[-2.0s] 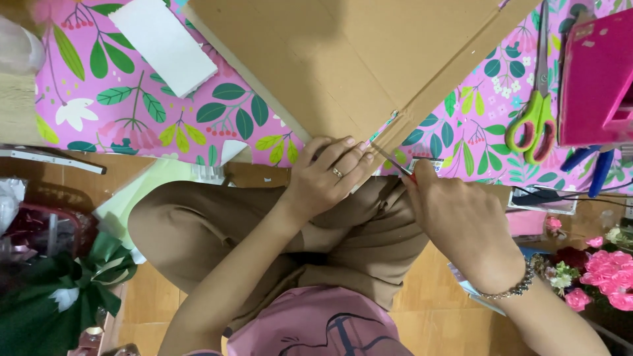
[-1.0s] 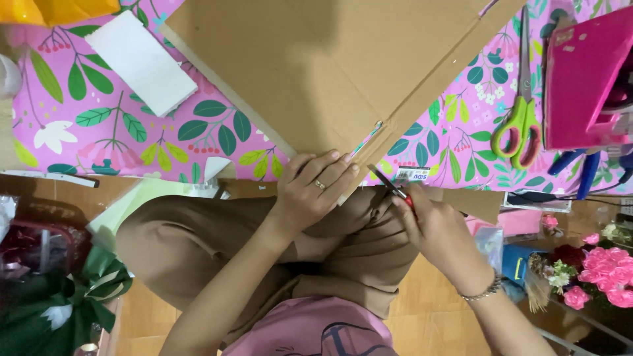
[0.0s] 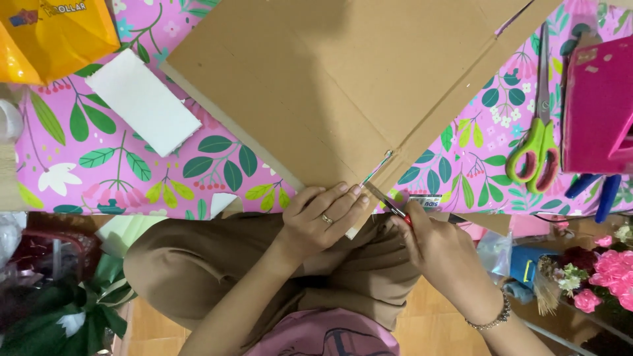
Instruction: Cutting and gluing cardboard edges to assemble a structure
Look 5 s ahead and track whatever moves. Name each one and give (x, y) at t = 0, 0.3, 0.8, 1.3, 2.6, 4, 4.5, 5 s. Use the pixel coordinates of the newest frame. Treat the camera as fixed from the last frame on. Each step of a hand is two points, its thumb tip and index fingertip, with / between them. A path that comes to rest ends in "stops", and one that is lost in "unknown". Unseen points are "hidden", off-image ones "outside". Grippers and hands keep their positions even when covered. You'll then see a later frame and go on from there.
brown cardboard sheet: (354, 64) (352, 62) (348, 63) (348, 72) (360, 84) (354, 70) (358, 72) (360, 70)
red utility knife: (402, 214) (408, 221) (399, 211) (405, 220) (429, 233) (413, 231) (409, 229) (409, 228)
left hand: (353, 195)/(364, 194) (357, 193)/(364, 194) (357, 195)/(362, 193) (355, 209)/(364, 203) (356, 222)/(363, 198) (354, 214)/(361, 200) (357, 215)/(364, 201) (358, 208)/(363, 199)
right hand: (397, 224)/(413, 203) (403, 231)/(418, 214) (395, 220)/(411, 205) (401, 227)/(412, 222) (407, 240)/(409, 223) (411, 241)/(417, 223) (405, 238)/(418, 224) (412, 237)/(419, 224)

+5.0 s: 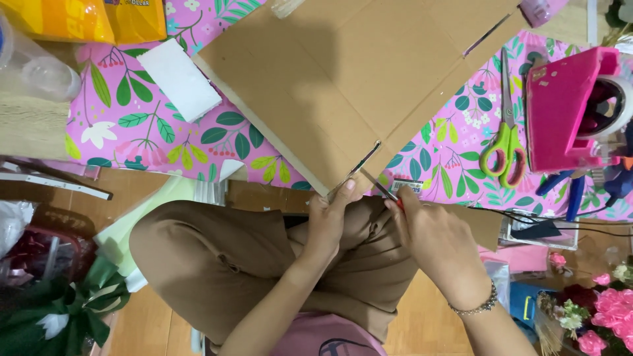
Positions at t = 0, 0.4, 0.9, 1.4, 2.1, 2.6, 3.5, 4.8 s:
red utility knife: (395, 200) (398, 201) (401, 206) (405, 210) (394, 197) (395, 199) (399, 208) (395, 197)
right hand: (397, 205)/(404, 199) (403, 208)/(410, 202) (401, 212)/(419, 204) (403, 216)/(417, 204) (393, 203)/(407, 191) (393, 204)/(407, 196) (399, 213)/(413, 198) (391, 202)/(404, 195)

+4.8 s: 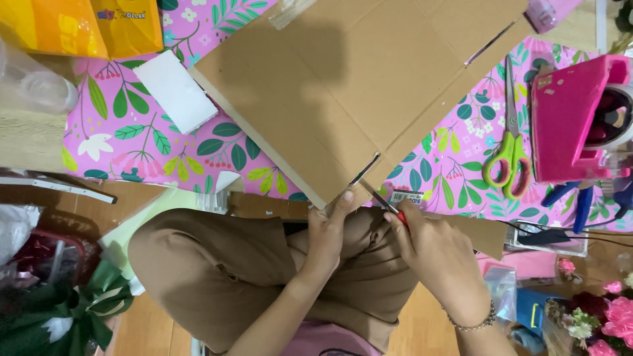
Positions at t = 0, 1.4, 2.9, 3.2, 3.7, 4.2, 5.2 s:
right hand: (393, 218)/(406, 211) (398, 223)/(411, 210) (383, 218)/(395, 216) (380, 206)/(387, 210) (388, 213)/(393, 214) (384, 209)/(390, 208) (384, 216)/(390, 217)

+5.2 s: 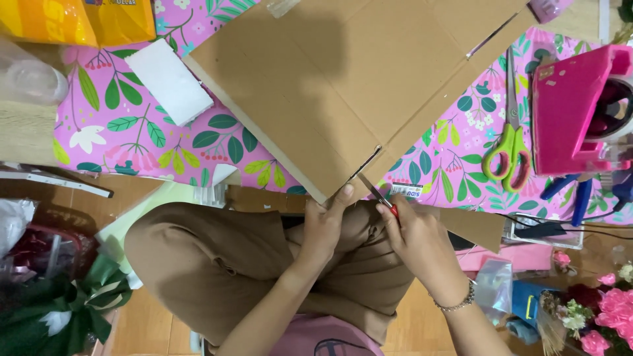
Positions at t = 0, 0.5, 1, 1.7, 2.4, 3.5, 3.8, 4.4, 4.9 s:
brown cardboard sheet: (354, 65) (353, 67) (357, 70) (370, 75) (366, 72) (374, 60) (378, 55) (385, 58) (387, 56)
red utility knife: (390, 206) (387, 206) (387, 206) (405, 205) (398, 204) (445, 175) (411, 152) (408, 151) (400, 147)
left hand: (352, 187)/(351, 174) (351, 185)/(350, 174) (351, 188)/(352, 177) (366, 207)/(356, 180) (327, 191)/(335, 211) (322, 162)/(323, 145) (328, 168)/(331, 153) (344, 169)/(353, 152) (326, 160)/(324, 139)
right hand: (384, 209)/(390, 209) (380, 206)/(388, 206) (376, 208)/(385, 211) (389, 200)/(388, 178) (383, 203)/(381, 180) (422, 175)/(419, 170) (390, 155)/(399, 144) (389, 150)/(392, 157) (384, 151)/(385, 143)

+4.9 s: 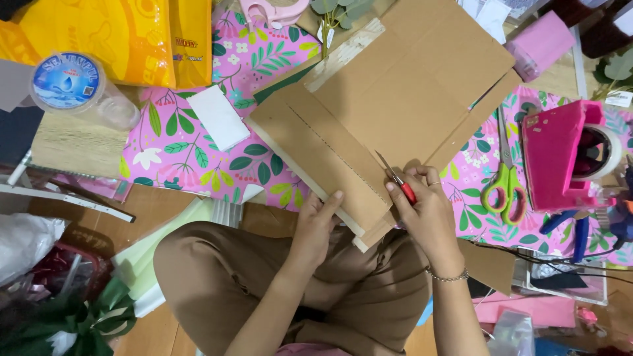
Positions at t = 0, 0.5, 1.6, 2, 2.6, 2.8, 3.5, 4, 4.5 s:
brown cardboard sheet: (391, 114) (384, 119) (376, 129) (370, 131) (380, 147) (382, 148) (379, 155) (373, 157) (373, 154)
red utility knife: (402, 185) (438, 225) (414, 247) (409, 252) (404, 265) (407, 268) (389, 277) (379, 277) (377, 276)
white foam rectangle: (218, 118) (218, 118) (218, 118) (209, 118) (246, 115) (274, 102) (278, 111) (272, 108) (273, 114)
left hand: (339, 194)/(337, 177) (340, 237)/(345, 253) (211, 142)/(204, 124) (229, 132)/(178, 105) (228, 130)/(242, 111) (256, 117)/(267, 98) (263, 112)/(268, 110) (273, 136)/(263, 106) (257, 137)/(262, 121)
right hand: (388, 187)/(389, 182) (420, 224)/(424, 220) (397, 237)/(408, 234) (394, 241)/(403, 236) (389, 260)/(396, 254) (391, 261)/(401, 254) (374, 266)/(381, 265) (362, 271)/(369, 265) (359, 269)/(367, 265)

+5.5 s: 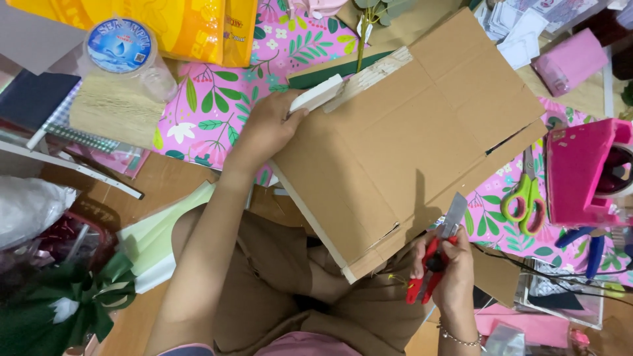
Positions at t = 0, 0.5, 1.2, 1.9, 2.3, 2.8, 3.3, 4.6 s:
red utility knife: (438, 247) (393, 139) (359, 100) (351, 105) stops
left hand: (301, 114)/(305, 97) (309, 108)/(309, 94) (305, 105)/(310, 100) (308, 105)/(308, 105) (308, 107)/(308, 106) (305, 104)/(307, 112) (304, 108)/(306, 114) (301, 111)/(307, 106)
right hand: (444, 247)/(438, 231) (391, 151)/(392, 152) (362, 110)/(368, 114) (357, 116)/(365, 118) stops

